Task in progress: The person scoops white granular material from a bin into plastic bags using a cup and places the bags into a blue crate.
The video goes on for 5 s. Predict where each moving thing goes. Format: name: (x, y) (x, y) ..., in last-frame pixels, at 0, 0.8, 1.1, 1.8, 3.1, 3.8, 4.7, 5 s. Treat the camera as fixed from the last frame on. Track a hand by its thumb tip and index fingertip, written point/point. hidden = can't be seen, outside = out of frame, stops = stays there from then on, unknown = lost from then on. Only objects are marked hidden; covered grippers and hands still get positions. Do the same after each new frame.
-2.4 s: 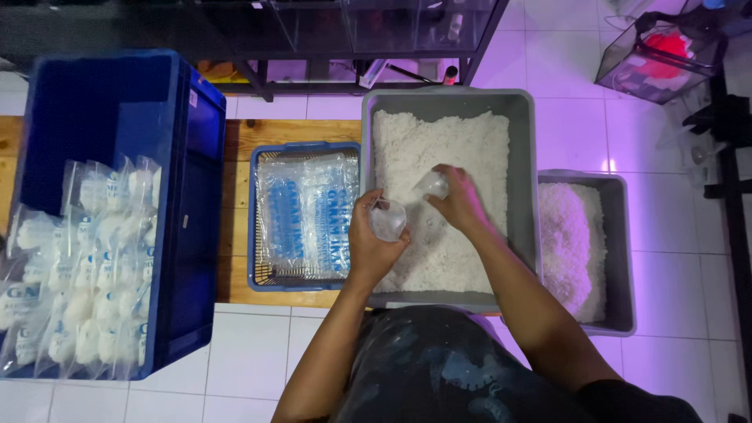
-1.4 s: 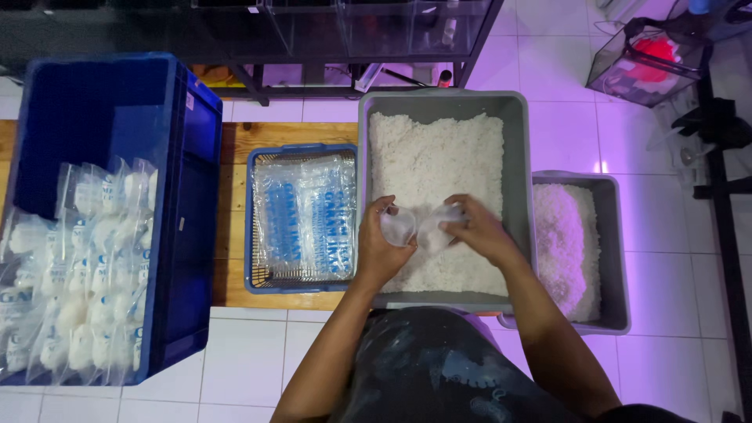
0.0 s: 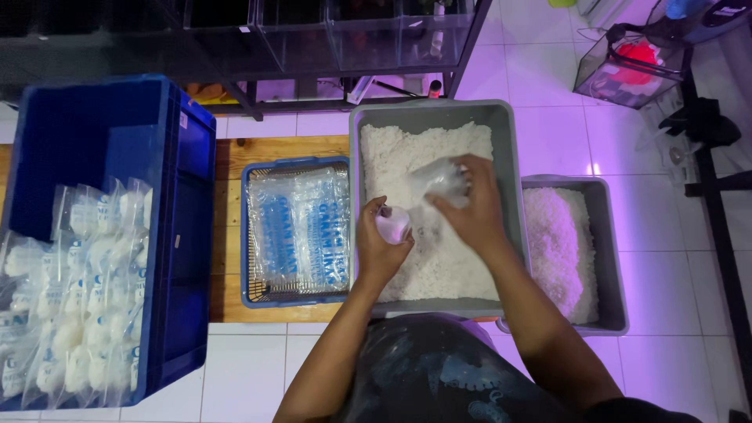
clear plastic cup: (439, 180) (425, 240) (415, 254) (448, 216) (452, 193) hidden (456, 209) (435, 212)
clear plastic bag with blue print: (392, 224) (388, 233) (386, 239) (399, 242) (391, 235) (386, 221) (403, 234) (404, 231)
left hand: (409, 238)/(383, 201) (404, 246)/(382, 208) (404, 249)/(380, 212) (412, 254)/(391, 214) (407, 244)/(391, 219) (401, 233)/(388, 207) (414, 249)/(398, 220) (417, 248)/(401, 213)
right hand: (428, 194)/(454, 160) (428, 254)/(423, 227) (410, 273)/(408, 245) (443, 219)/(458, 191) (445, 195)/(474, 176) (386, 253)/(388, 224) (456, 204)/(468, 184) (429, 219)/(452, 184)

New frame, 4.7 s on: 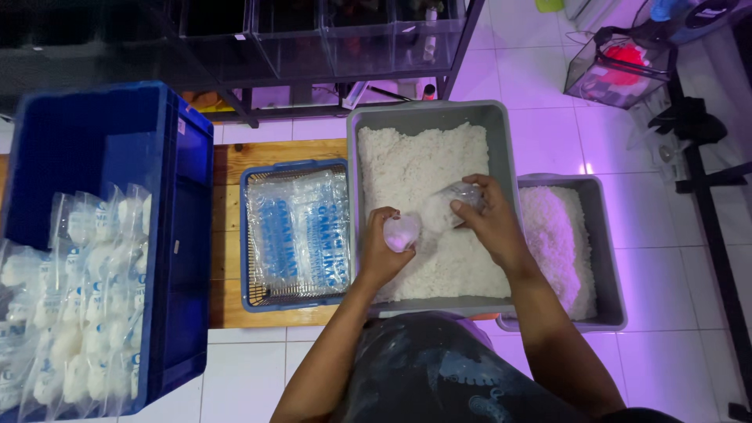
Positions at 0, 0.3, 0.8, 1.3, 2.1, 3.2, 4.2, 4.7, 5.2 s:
clear plastic cup: (452, 206) (433, 208) (418, 223) (434, 207) (391, 261) (417, 212) (420, 244) (404, 261) (442, 223)
clear plastic bag with blue print: (401, 233) (402, 230) (401, 230) (381, 224) (370, 216) (396, 229) (376, 227) (377, 227) (391, 229)
left hand: (412, 247)/(396, 219) (415, 246)/(398, 211) (422, 248)/(399, 214) (396, 238)/(375, 207) (386, 229)/(362, 196) (410, 246)/(390, 214) (394, 238)/(366, 210) (394, 236)/(365, 209) (405, 241)/(379, 213)
right hand: (452, 201)/(464, 181) (426, 215)/(448, 181) (406, 240)/(409, 209) (424, 215)/(444, 192) (389, 276)/(384, 249) (410, 222)/(429, 188) (418, 260)/(420, 232) (391, 274)/(397, 252) (444, 216)/(450, 196)

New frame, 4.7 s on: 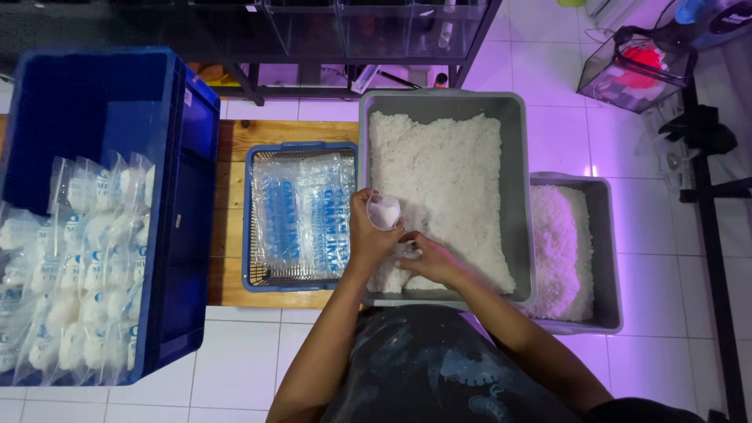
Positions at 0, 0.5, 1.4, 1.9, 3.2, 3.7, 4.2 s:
clear plastic cup: (408, 249) (450, 213) (414, 211) (463, 182) (445, 258) (463, 212) (434, 219)
clear plastic bag with blue print: (383, 213) (397, 216) (401, 215) (391, 215) (399, 229) (410, 225) (409, 228)
left hand: (400, 224)/(373, 194) (411, 229)/(387, 198) (416, 228)/(392, 197) (403, 229)/(381, 198) (412, 243)/(390, 210) (420, 243)/(399, 207) (422, 248)/(401, 207)
right hand: (394, 261)/(400, 239) (454, 206)/(461, 186) (411, 226)/(414, 195) (459, 192)/(470, 164) (447, 252)/(449, 233) (462, 204)/(478, 183) (433, 215)/(458, 186)

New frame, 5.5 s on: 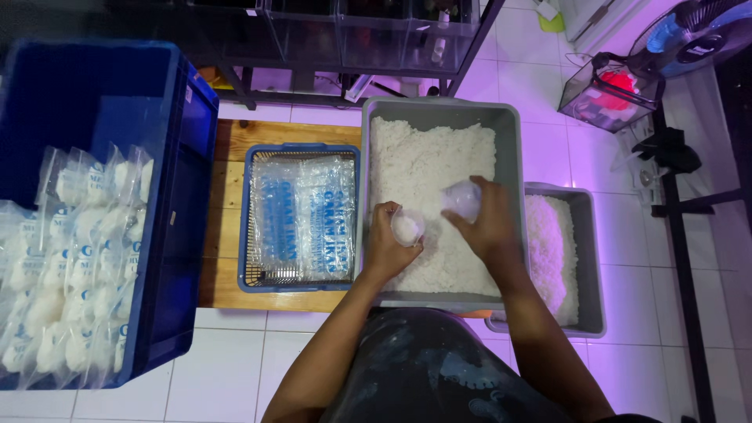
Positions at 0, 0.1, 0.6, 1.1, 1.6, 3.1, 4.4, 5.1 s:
clear plastic cup: (461, 200) (452, 213) (445, 203) stops
clear plastic bag with blue print: (407, 228) (404, 229) (428, 218) (471, 224) (456, 224) (430, 230) (440, 239) (444, 240)
left hand: (418, 241)/(396, 208) (413, 242)/(393, 209) (451, 238)/(425, 193) (424, 244)/(421, 225) (451, 265)/(447, 218) (435, 251)/(419, 220) (430, 237)/(428, 228) (428, 234)/(431, 232)
right hand: (444, 215)/(474, 180) (436, 231)/(459, 194) (411, 248)/(429, 217) (453, 240)/(478, 220) (435, 245)/(451, 214) (455, 232)/(458, 229) (457, 238)/(450, 237) (462, 236)/(458, 225)

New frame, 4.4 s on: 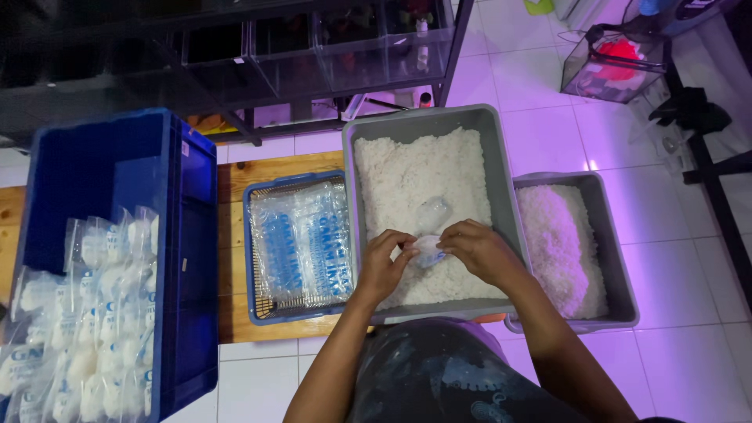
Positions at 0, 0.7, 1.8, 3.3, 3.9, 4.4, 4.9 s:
left hand: (417, 250)/(415, 241) (417, 246)/(419, 245) (415, 247)/(413, 244) (425, 250)/(424, 250) (426, 255)/(429, 252) (412, 262)/(421, 253) (414, 253)/(412, 254)
right hand: (445, 247)/(438, 247) (450, 244)/(444, 234) (466, 242)/(463, 237) (438, 250)/(441, 247) (439, 249)/(443, 251) (437, 251)/(438, 250) (441, 243)/(441, 245)

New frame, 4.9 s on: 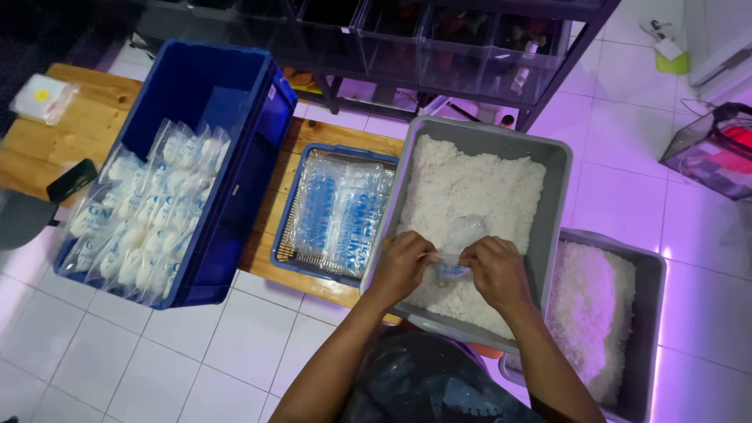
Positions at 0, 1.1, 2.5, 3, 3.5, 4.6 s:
clear plastic bag with blue print: (449, 264) (174, 208) (71, 116) (86, 116) (136, 134) (164, 145)
left hand: (435, 256)/(433, 256) (219, 219)/(201, 195) (70, 132)/(47, 112) (98, 124)/(76, 111) (137, 137)/(129, 128) (168, 144)/(176, 148)
right hand: (466, 257)/(464, 259) (170, 191)/(181, 182) (102, 113)/(100, 97) (99, 99)/(99, 101) (144, 122)/(139, 121) (169, 148)/(167, 151)

